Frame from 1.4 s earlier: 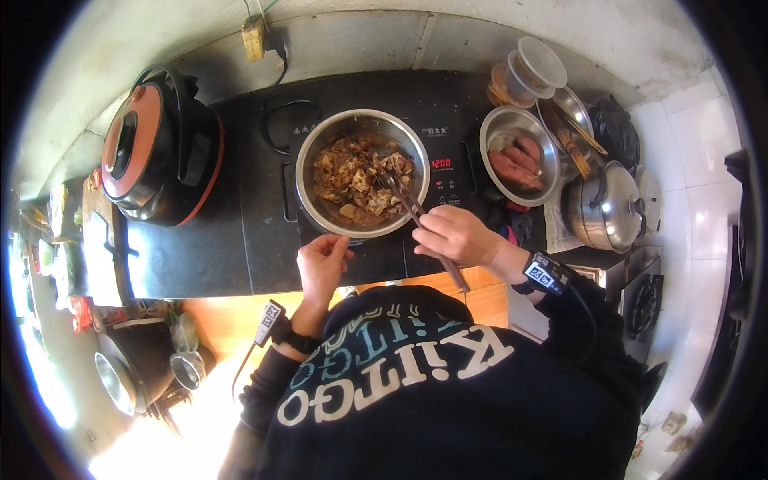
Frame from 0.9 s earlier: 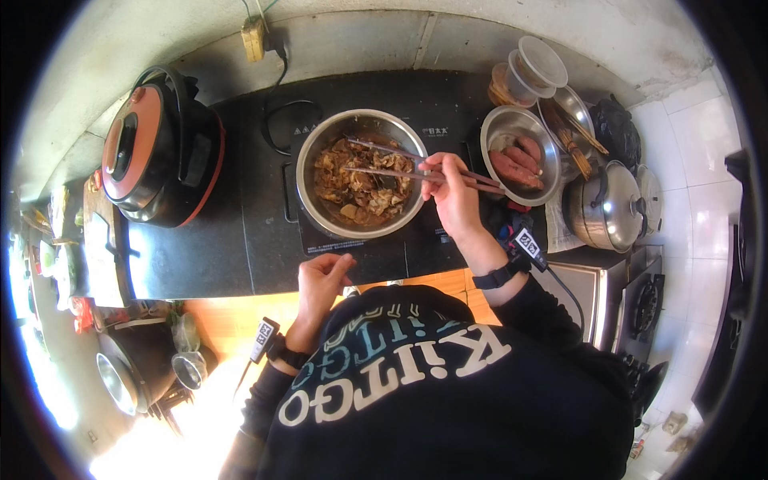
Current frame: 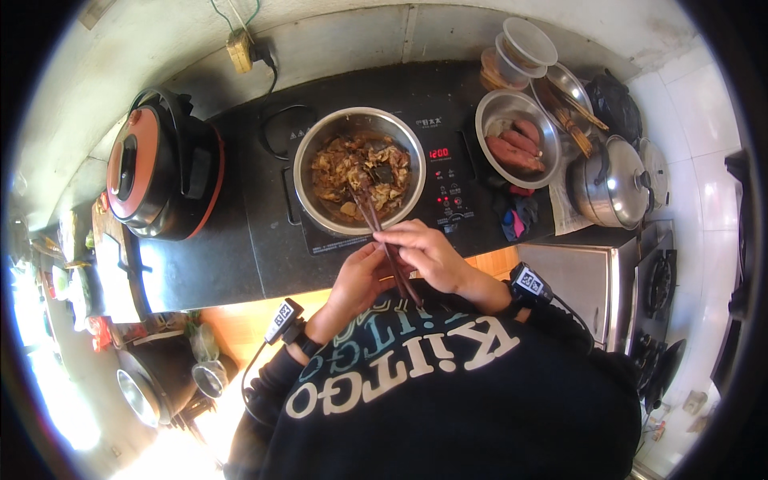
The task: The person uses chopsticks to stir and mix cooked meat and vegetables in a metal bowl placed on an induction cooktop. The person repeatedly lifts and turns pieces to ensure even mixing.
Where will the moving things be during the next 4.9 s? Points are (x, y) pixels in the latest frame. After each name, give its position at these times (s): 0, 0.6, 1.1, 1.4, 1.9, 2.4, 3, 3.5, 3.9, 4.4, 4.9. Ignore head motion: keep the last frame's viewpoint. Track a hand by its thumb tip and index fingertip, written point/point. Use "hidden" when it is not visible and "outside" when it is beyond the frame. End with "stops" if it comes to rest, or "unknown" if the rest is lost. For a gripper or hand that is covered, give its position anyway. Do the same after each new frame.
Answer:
dark brown wooden chopstick: (384, 246) (336, 204) (336, 219) (319, 214) (317, 217) (324, 222) (324, 219) (350, 222) (377, 229) (384, 227) (433, 170)
dark brown wooden chopstick: (391, 245) (389, 187) (396, 191) (408, 194) (416, 188) (417, 182) (423, 172) (400, 191) (393, 228) (392, 227) (430, 162)
left hand: (380, 245)/(395, 244) (338, 235)/(343, 224) (328, 248)/(335, 222) (309, 243)/(315, 215) (305, 250)/(313, 220) (312, 254)/(319, 228) (316, 249)/(321, 224) (344, 241)/(350, 232) (377, 236)/(386, 234) (382, 235)/(397, 230) (327, 232)/(315, 222)
right hand: (396, 256)/(380, 235) (399, 203)/(394, 193) (408, 204)/(402, 193) (426, 205)/(422, 198) (437, 198)/(432, 190) (439, 196)/(432, 188) (446, 195)/(435, 175) (423, 209)/(421, 195) (404, 247)/(391, 228) (408, 254)/(386, 242) (438, 161)/(439, 158)

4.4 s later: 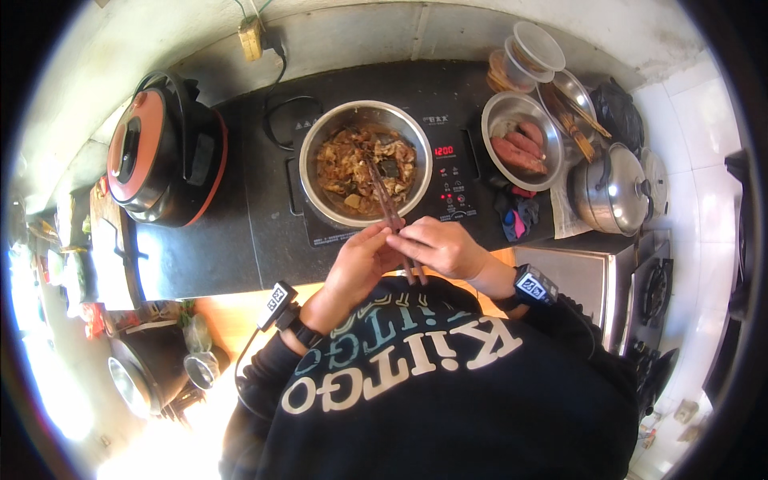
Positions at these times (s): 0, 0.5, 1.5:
dark brown wooden chopstick: (389, 220) (440, 164) (430, 176)
dark brown wooden chopstick: (397, 220) (438, 156) (430, 163)
left hand: (385, 228)/(400, 224) (329, 224)/(317, 213) (339, 220)/(309, 195)
right hand: (411, 247)/(390, 234) (446, 156)/(447, 153) (421, 154)/(416, 162)

